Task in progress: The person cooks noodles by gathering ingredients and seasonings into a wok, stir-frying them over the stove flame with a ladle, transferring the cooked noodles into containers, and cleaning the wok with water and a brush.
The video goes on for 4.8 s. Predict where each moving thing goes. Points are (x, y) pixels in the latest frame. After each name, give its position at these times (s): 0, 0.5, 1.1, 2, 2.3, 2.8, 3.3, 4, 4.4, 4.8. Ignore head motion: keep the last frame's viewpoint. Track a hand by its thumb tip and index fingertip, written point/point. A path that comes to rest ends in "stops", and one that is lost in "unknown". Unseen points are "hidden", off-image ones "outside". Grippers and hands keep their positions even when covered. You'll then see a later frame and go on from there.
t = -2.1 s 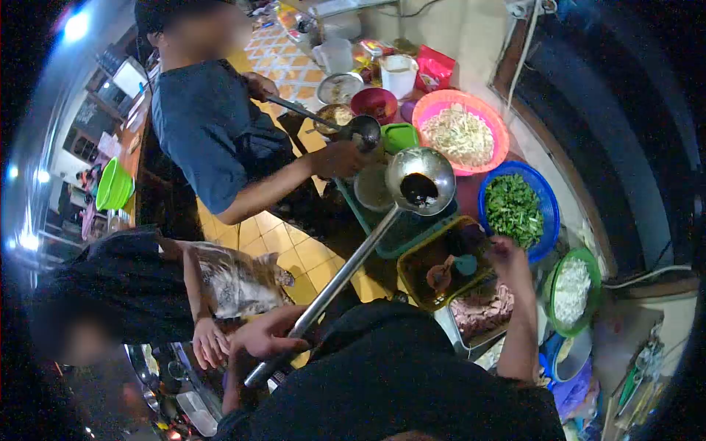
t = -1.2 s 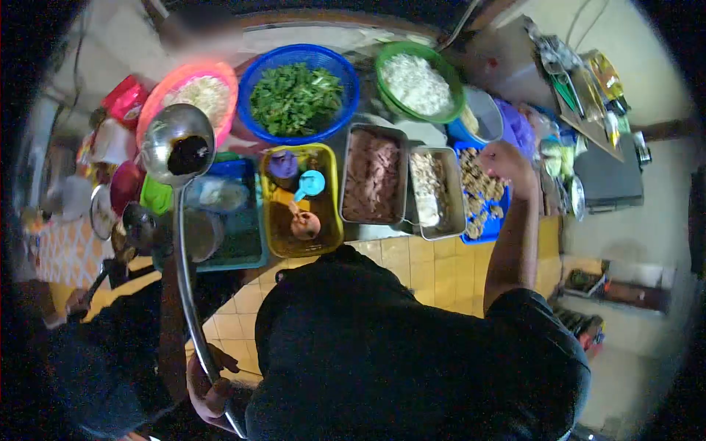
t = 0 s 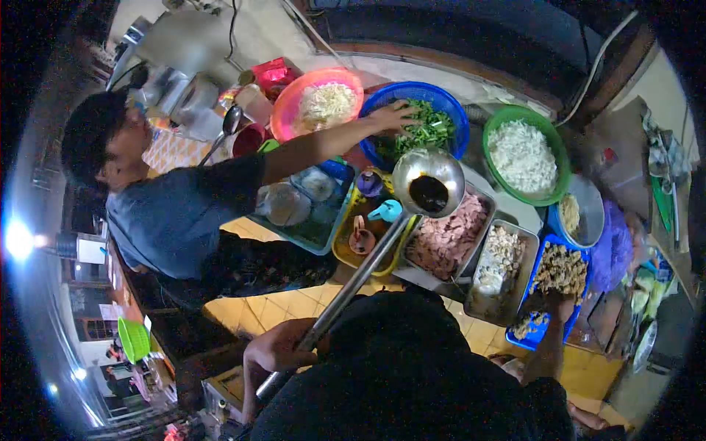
long steel ladle: (381, 249) (401, 306) (485, 343) (513, 385) (420, 396) (376, 381) (423, 338) (523, 373) (501, 392) (507, 393)
white and yellow plastic packet: hidden hidden hidden hidden (523, 272) (490, 207) (528, 225) (534, 213) stops
left hand: (315, 353)/(324, 340) (365, 350)/(372, 338) (452, 396)/(456, 387) outside outside outside outside/(398, 430) outside outside outside

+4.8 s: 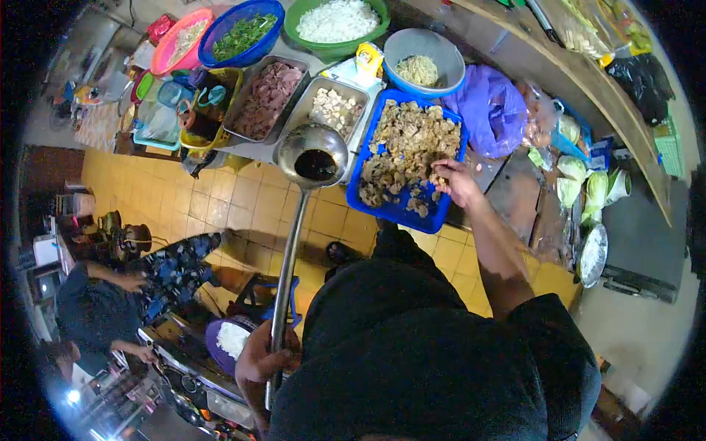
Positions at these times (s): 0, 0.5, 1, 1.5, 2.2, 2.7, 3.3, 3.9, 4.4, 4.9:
long steel ladle: (293, 237) (334, 239) (336, 328) outside outside outside outside (223, 382) (137, 280) (92, 214)
handful of cooked meat pieces: (438, 179) (419, 166) (432, 187) (310, 358) outside hidden hidden hidden hidden hidden
left hand: (288, 352)/(288, 336) (363, 360)/(354, 345) (379, 421)/(371, 404) outside outside outside outside (261, 427)/(258, 414) (157, 328)/(160, 321) (95, 257)/(100, 252)
right hand: (437, 165)/(433, 162) (422, 175)/(420, 166) (432, 184)/(431, 178) (313, 358)/(293, 353) outside (286, 401)/(284, 400) (395, 309)/(402, 307) (399, 295)/(401, 297) (331, 258)/(334, 262) (129, 149)/(133, 151)

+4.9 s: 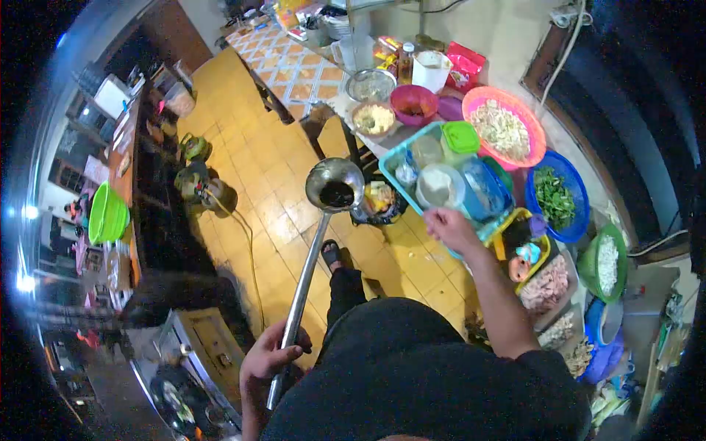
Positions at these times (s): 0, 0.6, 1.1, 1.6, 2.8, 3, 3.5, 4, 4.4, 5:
long steel ladle: (312, 254) (298, 99) (315, 74) (329, 68) (332, 70) (332, 71) (369, 39) (509, 333) outside outside
metal spoon: hidden (416, 104) (415, 105) (395, 90) (408, 101) (388, 83) hidden hidden hidden hidden
left hand: (300, 348)/(304, 334) (245, 140)/(256, 141) (269, 92)/(275, 95) (280, 80)/(284, 82) (282, 84)/(286, 85) (283, 85)/(288, 86) (282, 44)/(293, 46) (428, 280)/(438, 285) outside outside
right hand: (430, 216)/(429, 221) (422, 105)/(428, 106) (416, 111)/(418, 111) (401, 101)/(401, 102) (420, 111)/(421, 110) (402, 93)/(404, 92) (395, 123)/(403, 131) (407, 325)/(413, 321) outside outside

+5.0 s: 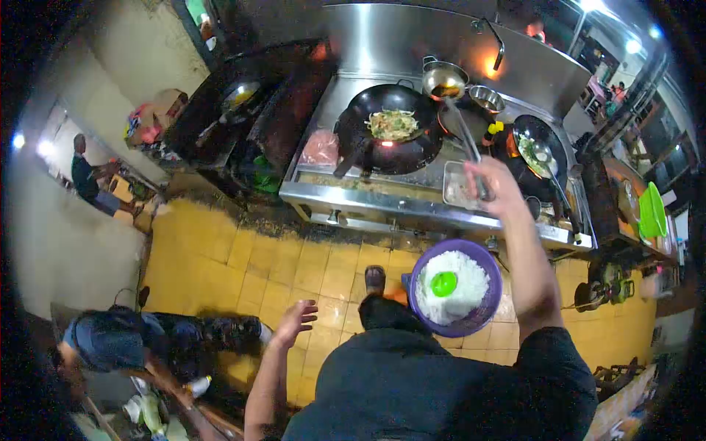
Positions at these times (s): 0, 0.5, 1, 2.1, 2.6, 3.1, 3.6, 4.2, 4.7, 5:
long steel ladle: (461, 123) (451, 82) (447, 83) (397, 122) (414, 132) (402, 142) (402, 129) (402, 136) (421, 131) (414, 136)
left hand: (302, 300)/(314, 302) (271, 293)/(278, 302) (272, 228)/(277, 235) (278, 215)/(280, 226) (292, 215)/(296, 225) (330, 154)/(338, 162) (351, 152)/(357, 159) (350, 163)/(348, 168) (361, 162)/(361, 164) (368, 157)/(368, 161)
right hand: (471, 162)/(472, 164) (446, 73)/(449, 73) (443, 77)/(446, 78) (384, 133)/(384, 134) (416, 165)/(421, 152) (414, 167)/(419, 156) (400, 146)/(405, 141) (431, 154)/(430, 135) (436, 153)/(435, 140) (435, 147)/(430, 144)

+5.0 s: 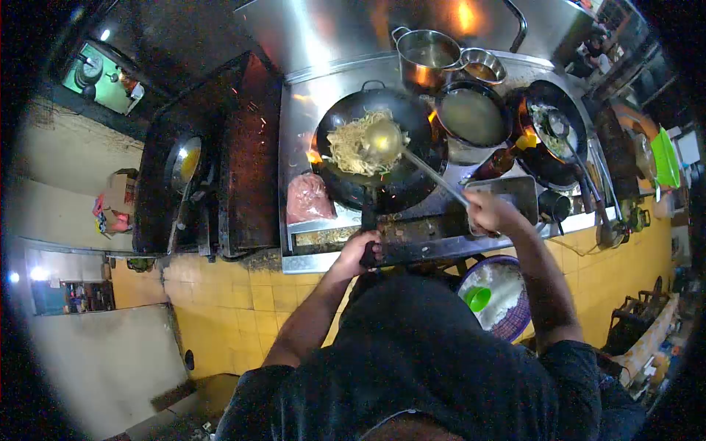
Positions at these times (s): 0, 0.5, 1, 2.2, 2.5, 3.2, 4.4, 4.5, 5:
long steel ladle: (419, 163) (431, 152) (414, 204) (399, 159) (399, 159) (399, 159) (402, 195) (403, 209) (424, 157)
left hand: (376, 229)/(378, 233) (368, 259)/(367, 261) (360, 274)/(359, 278) (362, 240)/(364, 242) (366, 235)/(367, 237) (367, 236)/(374, 243) (347, 271)/(348, 279) (346, 245)/(345, 253) (364, 232)/(365, 239)
right hand: (463, 206)/(453, 195) (478, 217)/(472, 196) (463, 281)/(455, 248) (518, 104)/(515, 105) (480, 132)/(480, 131) (464, 148)/(462, 145) (458, 290)/(441, 247) (458, 298)/(444, 257) (459, 233)/(451, 205)

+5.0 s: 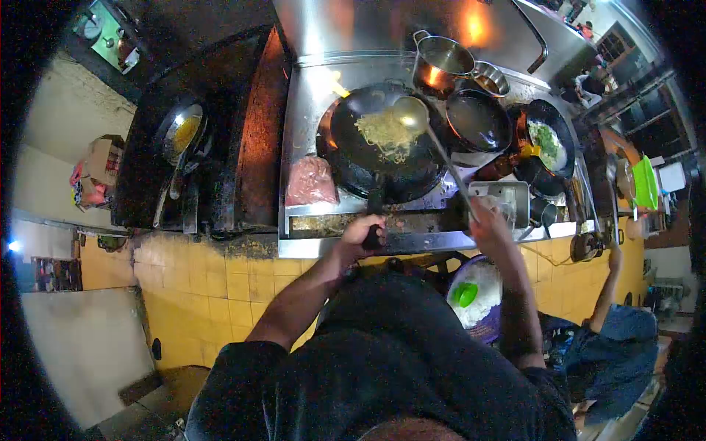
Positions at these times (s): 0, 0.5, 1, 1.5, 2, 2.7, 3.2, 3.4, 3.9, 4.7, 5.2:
long steel ladle: (441, 152) (421, 159) (427, 171) (431, 171) (418, 196) (426, 203) (429, 183) (434, 179) (437, 190) (408, 154) (408, 154)
black wok with handle: (386, 135) (396, 129) (384, 137) (375, 146) (374, 165) (382, 173) (385, 146) (389, 137) (387, 135) (400, 136) (377, 135)
dark sauce bottle with yellow cap: (500, 166) (500, 166) (500, 166) (500, 166) (500, 166) (500, 166) (500, 166) (500, 166) (500, 166) (503, 163) (481, 115)
left hand: (382, 216)/(382, 223) (385, 214)/(382, 217) (382, 213)/(381, 217) (369, 233)/(366, 237) (365, 264)/(361, 266) (367, 248)/(361, 252) (361, 258)/(362, 254) (378, 231)/(378, 228) (374, 216)/(372, 217) stops
right hand: (476, 222)/(471, 196) (472, 212)/(465, 188) (473, 230)/(467, 201) (474, 240)/(472, 212) (468, 282)/(453, 244) (461, 283)/(453, 248) (461, 269)/(465, 238) (457, 273)/(466, 251) (428, 277)/(445, 253) (505, 145)/(515, 147) (440, 123)/(439, 116)

